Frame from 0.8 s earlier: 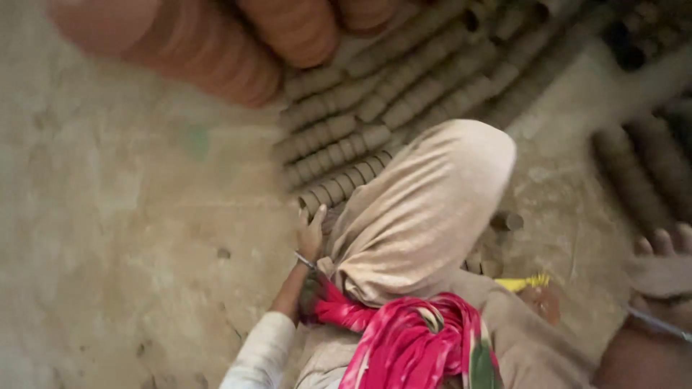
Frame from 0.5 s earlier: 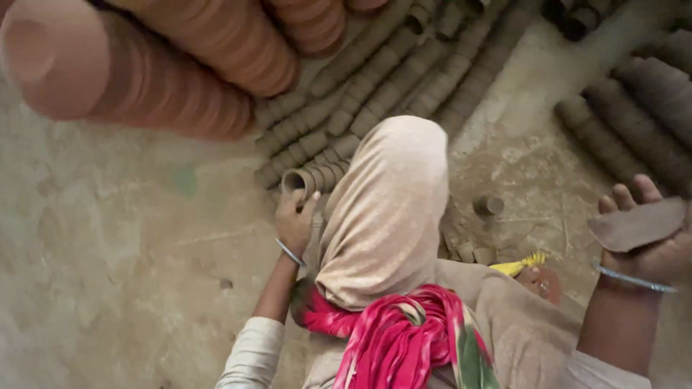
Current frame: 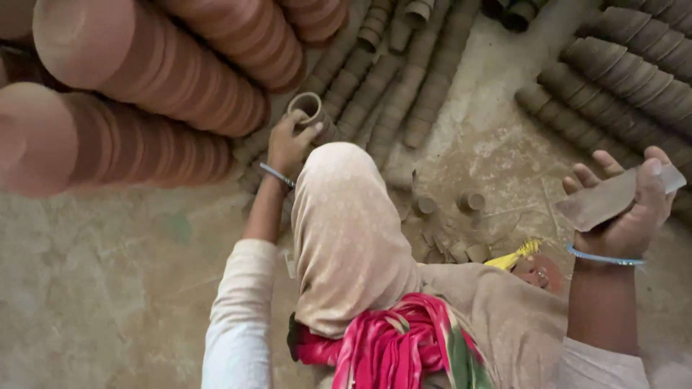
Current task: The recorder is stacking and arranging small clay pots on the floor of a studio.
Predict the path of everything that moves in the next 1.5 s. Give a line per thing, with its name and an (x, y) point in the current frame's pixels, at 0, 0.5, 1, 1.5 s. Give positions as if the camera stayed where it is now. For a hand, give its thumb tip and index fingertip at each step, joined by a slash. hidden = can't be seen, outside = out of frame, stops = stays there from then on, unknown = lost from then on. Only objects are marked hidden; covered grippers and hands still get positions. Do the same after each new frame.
stack of nested grey clay cups: (317, 126) (345, 117) (363, 125) (359, 129)
flat grey scraper piece: (619, 196) (609, 211) (599, 220) (590, 238)
left hand: (318, 127)/(309, 123) (351, 80)/(344, 69) (385, 87)/(374, 84) (385, 89)/(368, 80)
right hand: (649, 174)/(647, 163) (631, 188)/(639, 175) (617, 192)/(631, 179) (598, 212)/(620, 200)

